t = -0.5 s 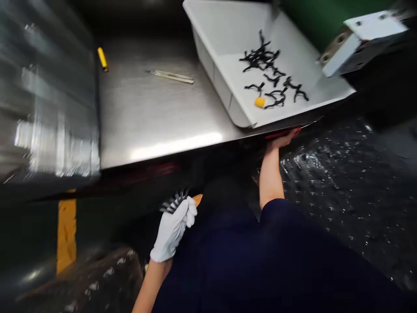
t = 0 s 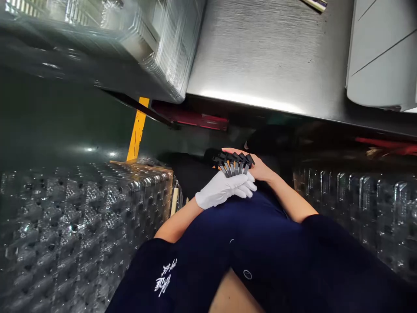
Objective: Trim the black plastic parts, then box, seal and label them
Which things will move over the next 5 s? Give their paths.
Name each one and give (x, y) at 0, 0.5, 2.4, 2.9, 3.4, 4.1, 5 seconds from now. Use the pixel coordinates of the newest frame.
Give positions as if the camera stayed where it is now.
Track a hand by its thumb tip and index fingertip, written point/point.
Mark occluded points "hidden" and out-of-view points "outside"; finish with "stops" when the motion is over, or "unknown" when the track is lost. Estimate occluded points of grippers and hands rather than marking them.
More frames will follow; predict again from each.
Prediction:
bunch of black plastic parts: (234, 163) (231, 166) (235, 185) (233, 186) (219, 187) (115, 230) (78, 260)
right hand: (232, 171)/(223, 154) (224, 166)/(220, 166) (228, 178)/(217, 165) (227, 182)/(213, 173) (212, 180)/(205, 180) (127, 215)/(118, 221) (57, 266)/(83, 240)

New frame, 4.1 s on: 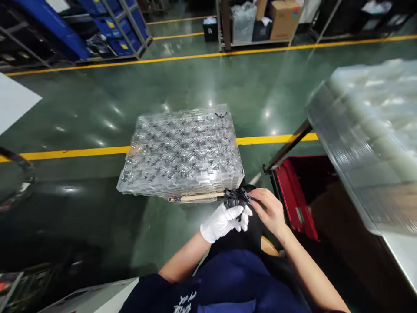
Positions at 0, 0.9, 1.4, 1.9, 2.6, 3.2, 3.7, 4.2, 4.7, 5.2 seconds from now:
bunch of black plastic parts: (237, 197) (199, 167) (191, 172) (175, 170) (168, 154) (165, 158) (166, 157) (158, 162) (155, 165) (153, 169)
black plastic clip: hidden hidden (205, 156) (204, 115) hidden hidden hidden hidden hidden hidden
left hand: (242, 208)/(248, 216) (212, 168)/(215, 168) (204, 171)/(206, 167) (185, 167)/(190, 171) (181, 144)/(185, 146) (175, 148)/(183, 150) (176, 149)/(182, 150) (167, 151)/(175, 153) (162, 154)/(175, 156) (160, 156)/(174, 158)
right hand: (251, 202)/(247, 198) (204, 164)/(212, 166) (209, 159)/(213, 162) (210, 114)/(209, 117) (188, 129)/(191, 130) (195, 120)/(190, 118) (179, 135)/(182, 136) (174, 126)/(175, 127) (179, 121)/(177, 121) (178, 118)/(179, 120)

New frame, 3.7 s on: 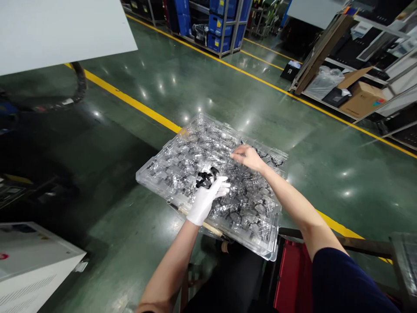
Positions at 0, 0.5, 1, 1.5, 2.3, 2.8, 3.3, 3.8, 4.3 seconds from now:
bunch of black plastic parts: (207, 178) (196, 178) (193, 181) (188, 183) (195, 175) (188, 176) (182, 177) stops
black plastic clip: hidden hidden hidden hidden hidden (201, 162) (213, 131) (212, 131) hidden
left hand: (225, 179)/(227, 179) (215, 175)/(217, 176) (211, 179)/(215, 180) (207, 180)/(212, 181) (213, 175)/(216, 172) unknown
right hand: (230, 158)/(230, 158) (227, 143)/(226, 143) (233, 139)/(230, 137) (234, 136)/(232, 137) (197, 177)/(199, 175) (203, 161)/(202, 160) (218, 133)/(215, 132) (214, 137)/(214, 130) (200, 141)/(203, 142)

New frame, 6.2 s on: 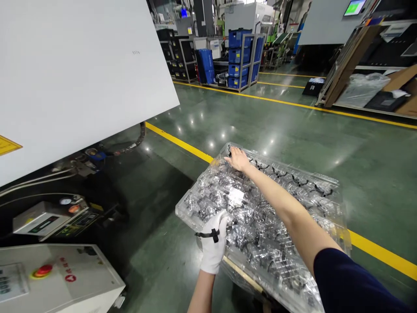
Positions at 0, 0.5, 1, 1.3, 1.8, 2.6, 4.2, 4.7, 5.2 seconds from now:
black plastic clip: (209, 235) (207, 222) (271, 218) (323, 205) hidden hidden hidden hidden hidden
right hand: (224, 159)/(229, 151) (216, 198)/(215, 195) (275, 218)/(273, 207) (324, 212)/(324, 203) (360, 285)/(354, 267) unknown

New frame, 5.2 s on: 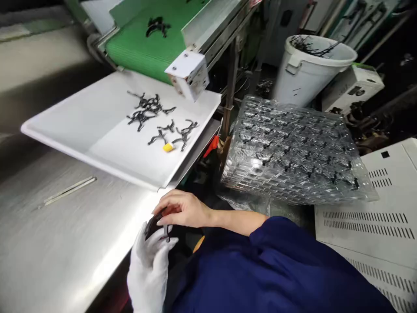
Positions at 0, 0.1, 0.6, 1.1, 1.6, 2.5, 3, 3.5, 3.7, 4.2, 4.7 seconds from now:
black plastic clip: (158, 223) (156, 233) (138, 258) (129, 277) (139, 290) (134, 293) outside outside outside (132, 297) (137, 295)
small yellow scraper: (168, 148) (168, 148) (168, 148) (168, 148) (168, 148) (168, 148) (168, 148) (173, 145) (148, 148) (122, 270) (134, 258)
left hand: (164, 234)/(150, 220) (156, 239)/(160, 230) (143, 270)/(151, 259) (136, 284)/(136, 276) (132, 296)/(132, 292) (134, 289)/(120, 274) outside outside outside (124, 298)/(128, 287) (128, 299)/(133, 287)
right hand: (153, 230)/(156, 216) (153, 239)/(157, 225) (138, 260)/(139, 250) (127, 276)/(128, 268) (133, 286)/(136, 277) (113, 295)/(139, 275) (115, 259)/(131, 252) (176, 149)/(173, 142) (151, 156)/(145, 143) (130, 274)/(113, 283) (138, 261)/(130, 265)

